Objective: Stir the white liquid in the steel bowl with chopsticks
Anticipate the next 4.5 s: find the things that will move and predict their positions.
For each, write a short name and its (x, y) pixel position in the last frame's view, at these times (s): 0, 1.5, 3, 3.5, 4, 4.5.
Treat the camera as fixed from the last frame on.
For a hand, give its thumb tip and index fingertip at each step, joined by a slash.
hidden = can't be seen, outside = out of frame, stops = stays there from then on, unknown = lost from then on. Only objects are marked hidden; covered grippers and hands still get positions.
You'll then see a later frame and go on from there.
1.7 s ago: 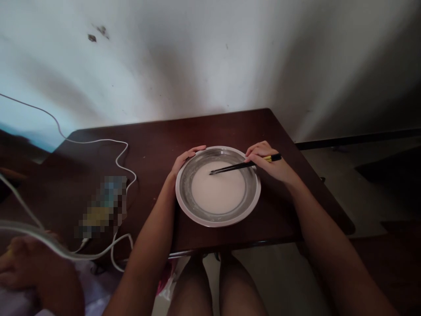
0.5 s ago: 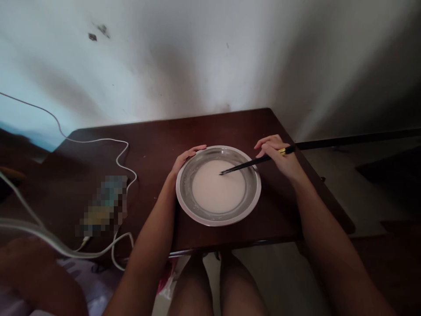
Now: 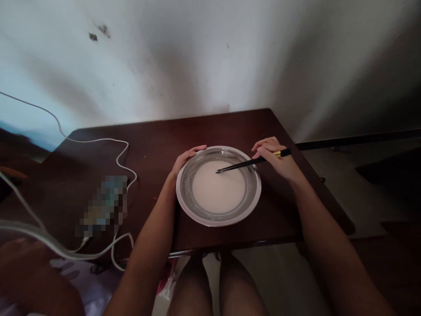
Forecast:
pair of black chopsticks with gold bands: (254, 162) (246, 165) (244, 170) (244, 173) (247, 173) (252, 172)
right hand: (256, 148)/(253, 161) (248, 156)/(246, 166) (246, 161)/(245, 169) (246, 162)/(245, 171) (247, 162)/(247, 173) (252, 157)/(252, 171)

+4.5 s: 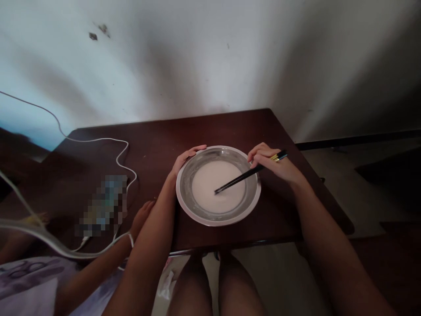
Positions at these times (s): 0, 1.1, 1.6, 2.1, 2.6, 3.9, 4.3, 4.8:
pair of black chopsticks with gold bands: (251, 172) (257, 168) (260, 164) (258, 161) (254, 160) (259, 166) (254, 160) (248, 163)
right hand: (252, 156)/(252, 171) (257, 149)/(257, 166) (261, 146)/(259, 163) (260, 146)/(257, 161) (256, 147)/(254, 160) (258, 147)/(258, 165) (256, 147)/(254, 161) (250, 153)/(248, 164)

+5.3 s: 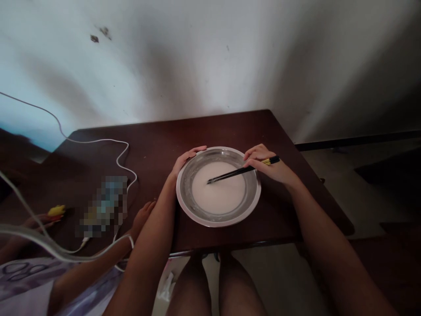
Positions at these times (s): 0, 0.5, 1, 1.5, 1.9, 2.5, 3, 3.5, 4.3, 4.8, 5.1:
pair of black chopsticks with gold bands: (243, 170) (247, 174) (258, 168) (257, 161) (243, 169) (243, 170) (251, 172) (261, 163) (258, 167) (256, 160) (246, 174)
right hand: (246, 161)/(244, 169) (248, 161)/(247, 172) (260, 149)/(259, 167) (261, 145)/(258, 160) (246, 159)/(243, 168) (245, 161)/(243, 170) (251, 157)/(250, 169) (262, 145)/(260, 162) (259, 149)/(257, 166) (260, 146)/(256, 160) (247, 162)/(247, 172)

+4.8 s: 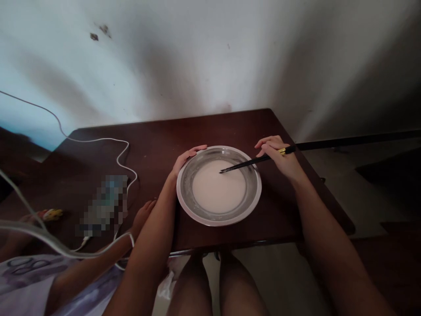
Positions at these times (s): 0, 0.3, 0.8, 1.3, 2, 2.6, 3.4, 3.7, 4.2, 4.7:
pair of black chopsticks with gold bands: (257, 160) (247, 174) (261, 163) (251, 162) (252, 163) (251, 163) (257, 160) (248, 175) (262, 165) (254, 161)
right hand: (260, 145)/(257, 159) (248, 161)/(247, 172) (263, 145)/(260, 162) (254, 150)/(251, 162) (254, 153)/(252, 163) (252, 152)/(251, 164) (259, 146)/(257, 160) (248, 161)/(248, 173) (261, 146)/(261, 165) (256, 147)/(254, 160)

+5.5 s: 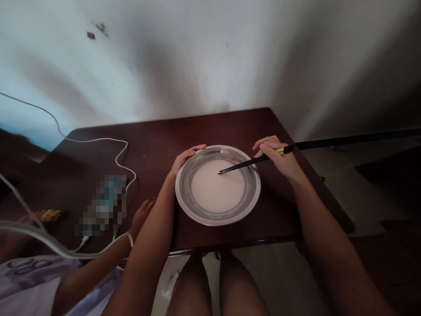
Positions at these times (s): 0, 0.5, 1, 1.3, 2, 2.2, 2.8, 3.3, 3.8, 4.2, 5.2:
pair of black chopsticks with gold bands: (256, 160) (242, 172) (258, 168) (244, 173) (251, 172) (244, 174) (255, 170) (249, 165) (241, 173) (255, 167) (244, 173)
right hand: (257, 144)/(255, 160) (244, 161)/(242, 171) (257, 149)/(258, 167) (245, 163)/(244, 173) (251, 156)/(252, 170) (245, 163)/(245, 173) (255, 153)/(254, 169) (251, 153)/(249, 164) (243, 164)/(242, 173) (254, 151)/(254, 166) (245, 164)/(243, 174)

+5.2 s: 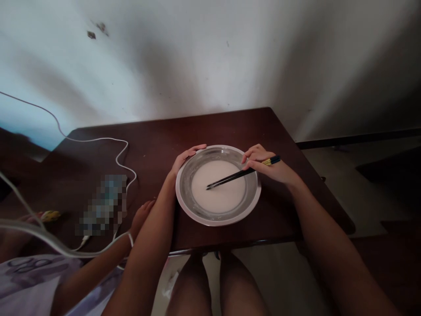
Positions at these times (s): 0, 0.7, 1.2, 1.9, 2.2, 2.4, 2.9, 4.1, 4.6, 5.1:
pair of black chopsticks with gold bands: (244, 173) (246, 167) (245, 166) (254, 163) (243, 173) (252, 162) (249, 162) (245, 165) (243, 171) (249, 172)
right hand: (244, 164)/(243, 174) (247, 158)/(246, 168) (247, 155)/(246, 166) (255, 149)/(254, 163) (246, 160)/(245, 171) (255, 150)/(253, 162) (250, 151)/(249, 163) (247, 155)/(245, 165) (245, 162)/(244, 172) (251, 156)/(250, 170)

